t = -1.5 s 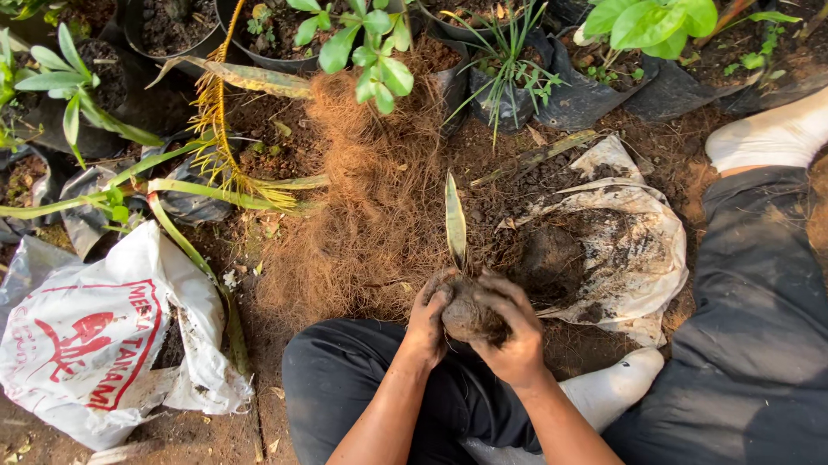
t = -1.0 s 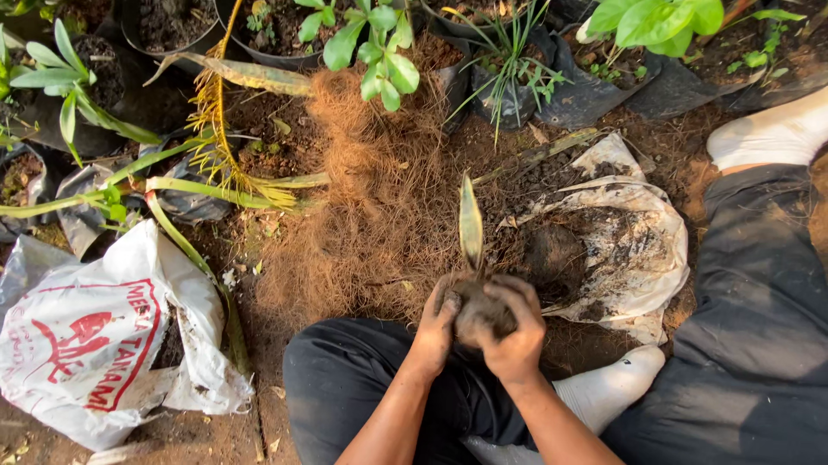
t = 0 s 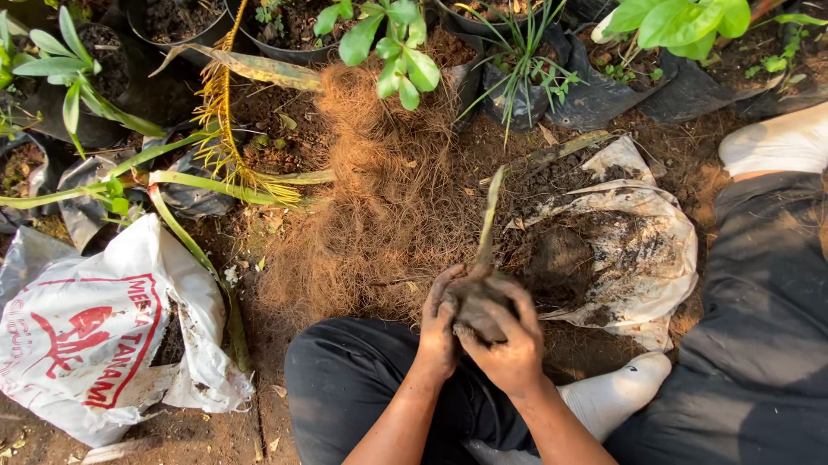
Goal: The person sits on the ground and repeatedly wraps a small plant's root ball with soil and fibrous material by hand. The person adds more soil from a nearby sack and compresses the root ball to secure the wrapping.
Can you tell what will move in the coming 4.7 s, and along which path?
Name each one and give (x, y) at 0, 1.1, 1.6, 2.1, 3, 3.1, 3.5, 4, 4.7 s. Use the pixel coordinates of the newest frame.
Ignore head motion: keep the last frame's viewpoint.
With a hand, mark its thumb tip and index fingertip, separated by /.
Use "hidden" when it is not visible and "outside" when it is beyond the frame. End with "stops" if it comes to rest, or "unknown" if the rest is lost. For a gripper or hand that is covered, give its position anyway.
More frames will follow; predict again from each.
left hand: (448, 299)/(459, 269) (437, 286)/(451, 274) (446, 295)/(457, 273) (450, 293)/(463, 275) (460, 296)/(468, 274) (469, 302)/(469, 275) (454, 293)/(462, 280) (471, 312)/(469, 281) (437, 304)/(455, 277)
right hand: (459, 327)/(474, 298) (455, 340)/(483, 277) (457, 333)/(481, 289) (466, 331)/(487, 289) (498, 310)/(508, 279) (497, 309)/(507, 281) (493, 313)/(501, 274) (495, 313)/(508, 296) (468, 327)/(482, 292)

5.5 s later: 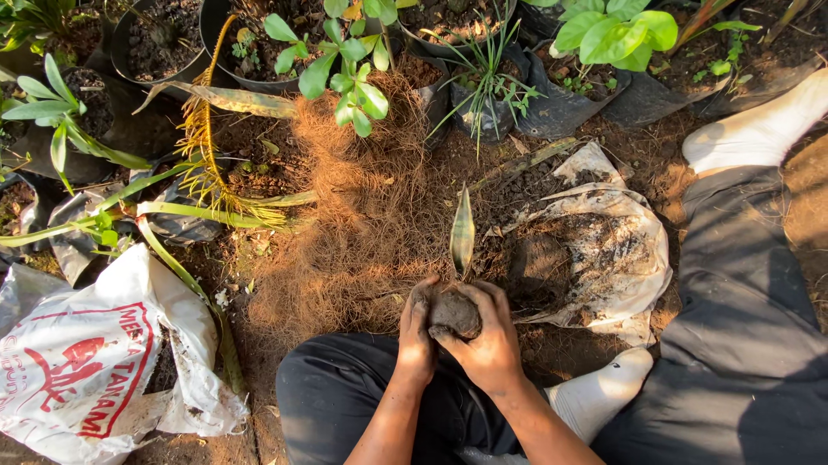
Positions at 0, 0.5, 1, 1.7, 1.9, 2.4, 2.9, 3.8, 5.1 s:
small snake plant with round soil root ball: (454, 313) (457, 319) (449, 320) (466, 316) (471, 315) (520, 303) (540, 300) (649, 284) (503, 317)
left hand: (422, 297)/(437, 278) (419, 300)/(440, 289) (424, 307)/(431, 289) (462, 320)/(443, 284) (460, 307)/(456, 286) (507, 304)/(503, 268) (511, 282)/(514, 266) (628, 270)/(610, 246) (468, 298)/(472, 281)
right hand: (441, 333)/(464, 286) (449, 329)/(468, 283) (471, 317)/(472, 280) (479, 320)/(482, 292) (484, 312)/(488, 290) (527, 302)/(540, 278) (560, 312)/(565, 271) (701, 280)/(686, 254) (513, 316)/(507, 288)

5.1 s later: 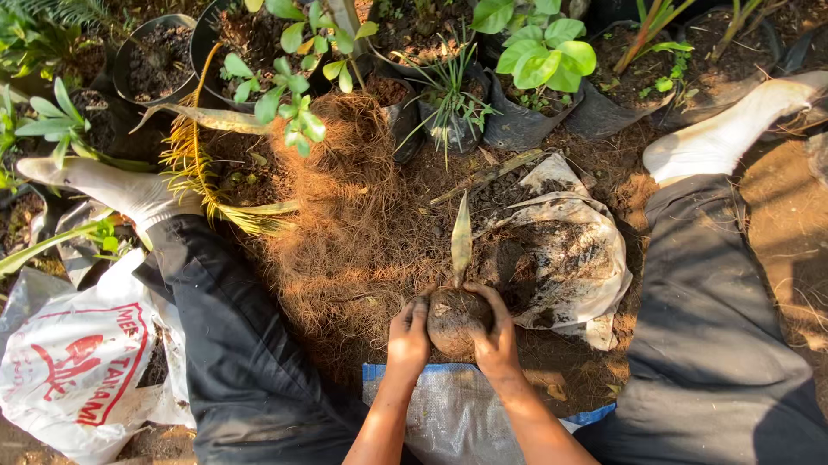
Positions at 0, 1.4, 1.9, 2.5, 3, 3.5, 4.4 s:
small snake plant with round soil root ball: (458, 318) (445, 321) (445, 322) (437, 323) (439, 318) (436, 320) (431, 315)
left hand: (426, 300)/(433, 285) (437, 323)/(431, 294) (415, 307)/(424, 293) (412, 301)/(422, 290) (426, 312)/(421, 291) (404, 302)/(418, 287) (417, 314)/(411, 285)
right hand: (464, 317)/(461, 290) (459, 315)/(461, 298) (459, 314)/(454, 292) (453, 313)/(454, 289) (446, 320)/(455, 292) (451, 319)/(449, 287) (425, 325)/(441, 291)

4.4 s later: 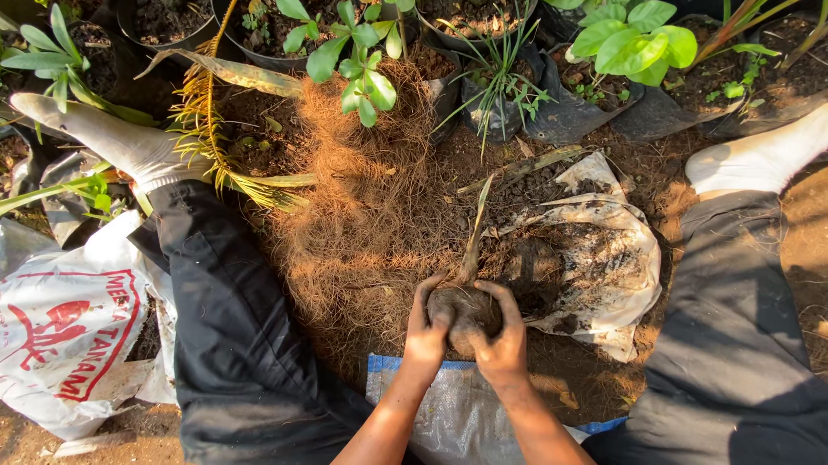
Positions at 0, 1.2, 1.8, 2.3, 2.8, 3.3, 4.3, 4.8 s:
left hand: (447, 311)/(442, 279) (423, 304)/(438, 281) (428, 299)/(437, 287) (438, 302)/(440, 286) (446, 304)/(448, 284) (437, 303)/(440, 278) (446, 304)/(447, 283) (431, 311)/(435, 281)

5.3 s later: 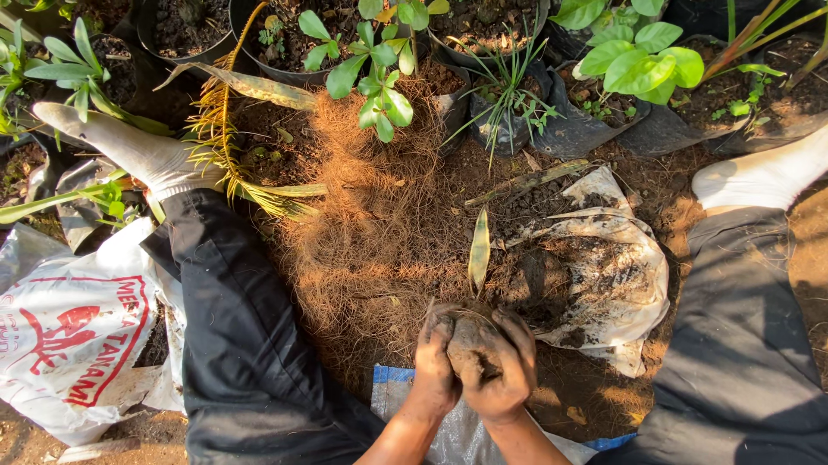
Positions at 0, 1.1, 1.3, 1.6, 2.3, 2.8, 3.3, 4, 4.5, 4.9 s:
left hand: (445, 323)/(457, 308) (451, 320)/(460, 304) (450, 317)/(468, 306) (438, 304)/(463, 301) (455, 315)/(462, 297) (454, 321)/(459, 304) (430, 311)/(455, 305) (431, 311)/(462, 304) (439, 310)/(455, 306) (430, 306)/(462, 305)
right hand: (466, 356)/(488, 327) (466, 359)/(481, 342) (509, 328)/(502, 319) (494, 331)/(501, 306) (520, 337)/(511, 316) (467, 349)/(481, 325) (497, 324)/(488, 311) (499, 346)/(498, 322) (445, 358)/(463, 331) (494, 329)/(491, 315)

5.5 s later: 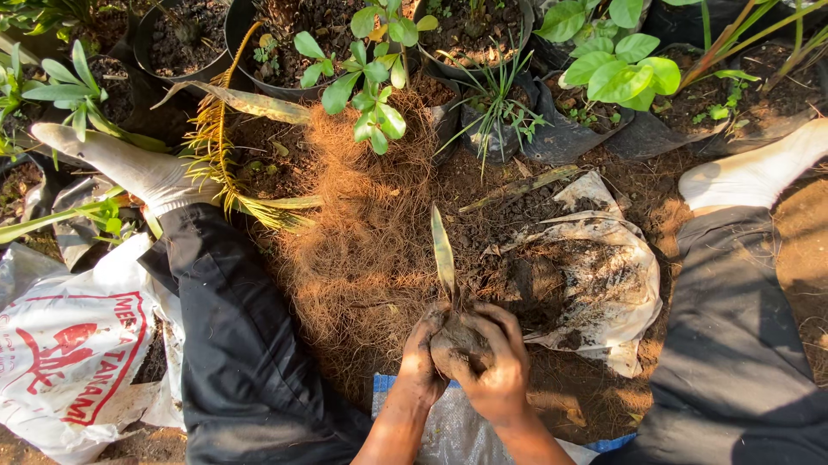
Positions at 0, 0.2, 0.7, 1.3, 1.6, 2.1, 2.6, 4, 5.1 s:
small snake plant with round soil root ball: (461, 341) (467, 347) (472, 340) (471, 333) (462, 338) (475, 337) (461, 334) (477, 336) (473, 341)
left hand: (434, 315)/(449, 304) (436, 324)/(444, 307) (436, 314)/(470, 310) (426, 314)/(457, 297) (427, 310)/(451, 299) (425, 319)/(451, 304) (439, 311)/(453, 299) (433, 307)/(460, 298) (427, 307)/(473, 307)
right hand: (460, 358)/(472, 320) (472, 351)/(480, 322) (510, 322)/(501, 310) (501, 317)/(491, 305) (498, 320)/(487, 300) (485, 322)/(488, 295) (451, 350)/(470, 318) (516, 321)/(501, 310) (517, 315)/(492, 307)

